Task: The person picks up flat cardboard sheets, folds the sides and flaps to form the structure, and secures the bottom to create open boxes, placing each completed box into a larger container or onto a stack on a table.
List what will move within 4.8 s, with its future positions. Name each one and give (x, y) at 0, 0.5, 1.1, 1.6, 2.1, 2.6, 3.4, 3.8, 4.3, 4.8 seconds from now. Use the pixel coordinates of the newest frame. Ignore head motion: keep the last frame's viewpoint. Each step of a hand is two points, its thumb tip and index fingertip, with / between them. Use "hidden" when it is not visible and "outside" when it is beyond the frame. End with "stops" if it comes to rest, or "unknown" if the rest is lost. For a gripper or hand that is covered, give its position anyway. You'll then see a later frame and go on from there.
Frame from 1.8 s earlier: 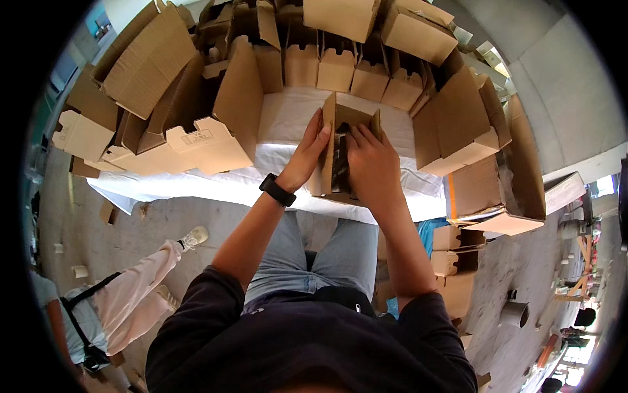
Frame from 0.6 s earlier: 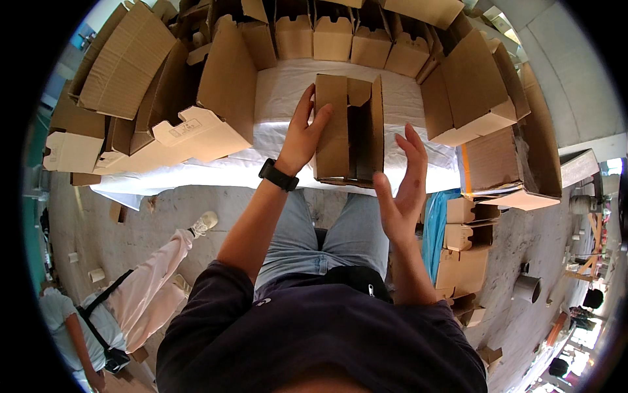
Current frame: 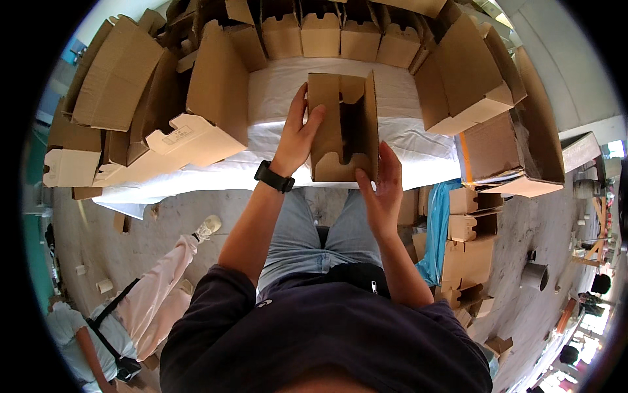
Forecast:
brown cardboard box with notched flaps: (342, 128) (341, 128) (341, 126) (330, 130) (333, 139) (325, 138) (328, 134) (328, 135) (326, 139) (321, 135)
left hand: (321, 108)/(311, 87) (321, 108)/(311, 86) (319, 104)/(313, 93) (324, 146)/(297, 114) (318, 163)/(299, 122) (308, 169)/(289, 119) (321, 166)/(296, 125) (306, 158)/(294, 126) (305, 166)/(292, 126) (304, 152)/(293, 126)
right hand: (355, 175)/(384, 143) (344, 180)/(358, 143) (350, 170)/(361, 142) (344, 179)/(367, 135) (326, 177)/(362, 135) (326, 174)/(354, 132) (331, 165)/(364, 129) (331, 165)/(357, 133) stops

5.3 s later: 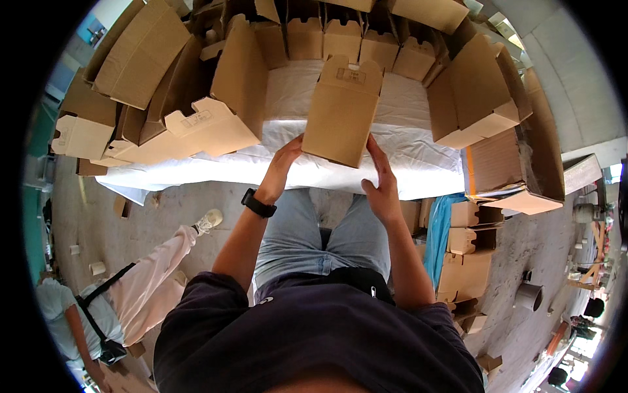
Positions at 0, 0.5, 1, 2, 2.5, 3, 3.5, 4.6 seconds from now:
brown cardboard box with notched flaps: (342, 112) (328, 135) (328, 148) (325, 166) (333, 156) (314, 65) outside outside
left hand: (299, 148)/(310, 132) (301, 186)/(294, 147) (284, 192)/(270, 156) (300, 195)/(284, 157) (305, 200)/(277, 153) (303, 164)/(288, 112) outside/(188, 13) outside
right hand: (368, 184)/(371, 139) (358, 194)/(363, 159) (352, 184)/(384, 137) (355, 199)/(376, 157) (364, 192)/(388, 155) (377, 189)/(406, 152) (382, 196)/(406, 163) (379, 204)/(387, 175)

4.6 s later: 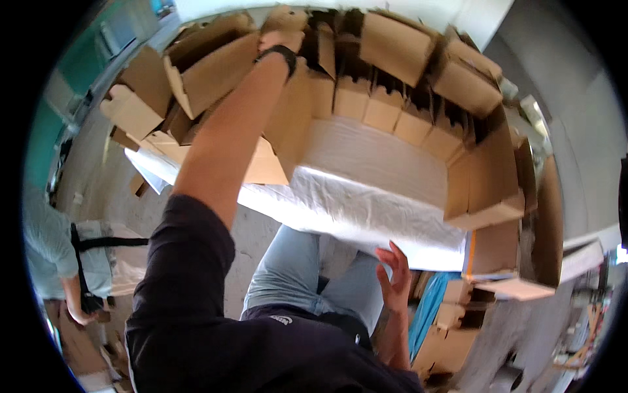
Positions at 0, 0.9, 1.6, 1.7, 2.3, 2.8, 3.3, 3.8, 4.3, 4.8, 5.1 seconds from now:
brown cardboard box with notched flaps: (285, 24) (272, 39) stops
brown cardboard box blank with notched flaps: hidden hidden hidden hidden (506, 391) (516, 245) (367, 194) (349, 200) (357, 208) (374, 199) (372, 180)
left hand: (302, 16)/(294, 10) (344, 211)/(347, 185) (339, 207)/(343, 182) unknown
right hand: (378, 267)/(391, 243) (388, 327)/(390, 325) (417, 346)/(435, 341) (417, 347)/(435, 342) outside (491, 355)/(500, 342) (368, 252)/(379, 236) (356, 270)/(364, 232) (365, 232)/(379, 206) (400, 220)/(409, 197) (429, 212)/(438, 195)

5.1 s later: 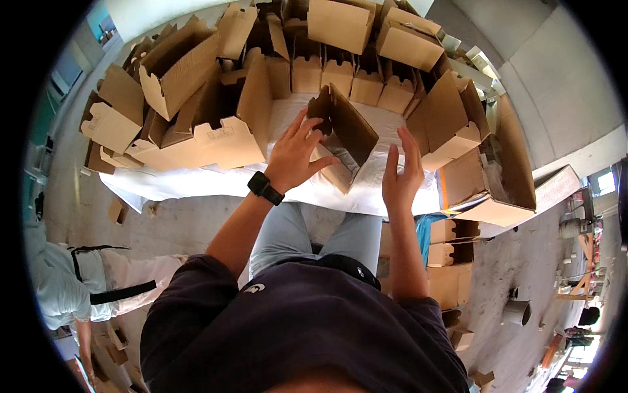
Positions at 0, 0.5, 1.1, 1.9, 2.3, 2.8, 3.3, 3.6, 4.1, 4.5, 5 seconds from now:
brown cardboard box blank with notched flaps: (341, 137) (336, 130) (343, 119) (346, 123) (342, 120) (354, 108) (351, 124) (350, 120) (343, 130) (342, 132) (335, 133)
left hand: (335, 160)/(320, 145) (330, 165)/(318, 147) (337, 157)/(330, 134) (348, 149)/(334, 136) (325, 130)/(322, 111) (311, 97)/(320, 77) (309, 108)/(322, 92) (310, 107)/(323, 87) (304, 130)/(311, 98) (304, 134)/(318, 102) (294, 130)/(305, 102)
right hand: (395, 153)/(400, 138) (317, 267)/(319, 259) (323, 263)/(319, 256) (389, 149)/(389, 138) (370, 127)/(368, 113) (401, 128)/(399, 114) (393, 133)/(391, 115) (389, 139)/(387, 116) (383, 159)/(376, 123) (384, 159)/(376, 125) (375, 156)/(367, 125)

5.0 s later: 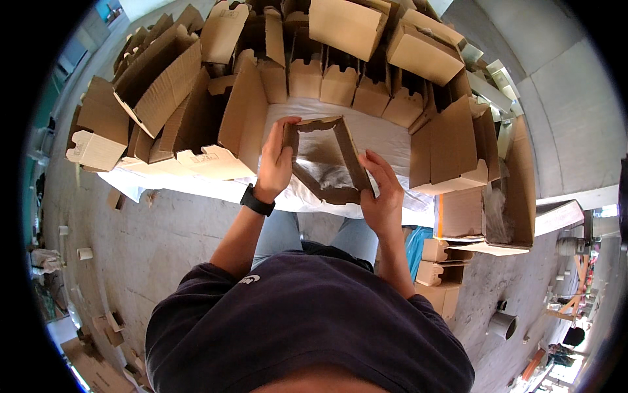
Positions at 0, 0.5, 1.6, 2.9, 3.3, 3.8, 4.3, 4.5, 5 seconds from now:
brown cardboard box blank with notched flaps: (328, 160) (323, 150) (331, 150) (336, 143) (335, 140) (332, 138) stops
left hand: (284, 151)/(297, 121) (293, 118)/(310, 104) (316, 150)/(315, 110) (298, 109)/(317, 105) (296, 110)/(314, 101) (294, 107)/(312, 94) (307, 115)/(313, 90) stops
right hand: (370, 188)/(364, 156) (357, 162)/(360, 127) (347, 157)/(354, 134) (367, 134)/(380, 109) (369, 133)/(374, 111) (364, 132)/(370, 101) (352, 131)/(361, 99) (354, 132)/(366, 98) (346, 123)/(351, 88)

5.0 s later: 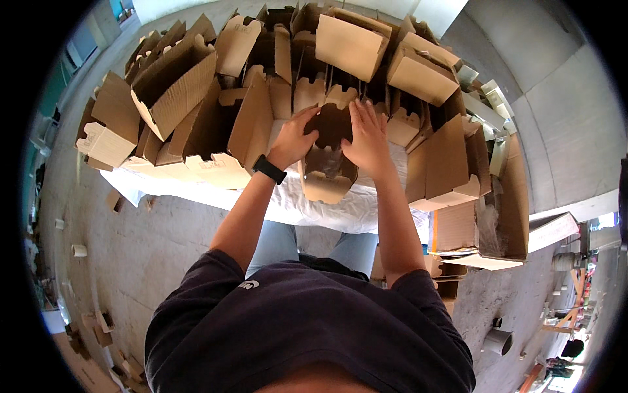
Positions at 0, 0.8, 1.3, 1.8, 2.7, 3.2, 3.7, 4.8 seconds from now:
left hand: (314, 132)/(317, 108) (314, 133)/(316, 111) (316, 133)/(319, 111) (317, 132)/(320, 113) (321, 137)/(317, 125) (320, 129)/(314, 114) (295, 159)/(298, 137) (299, 168)/(307, 143)
right hand: (346, 140)/(352, 107) (342, 145)/(345, 144) (344, 143)/(347, 145) (381, 146)/(379, 135) (325, 193)/(330, 160) (328, 185)/(328, 167) (332, 185)/(327, 169) (336, 183)/(330, 175)

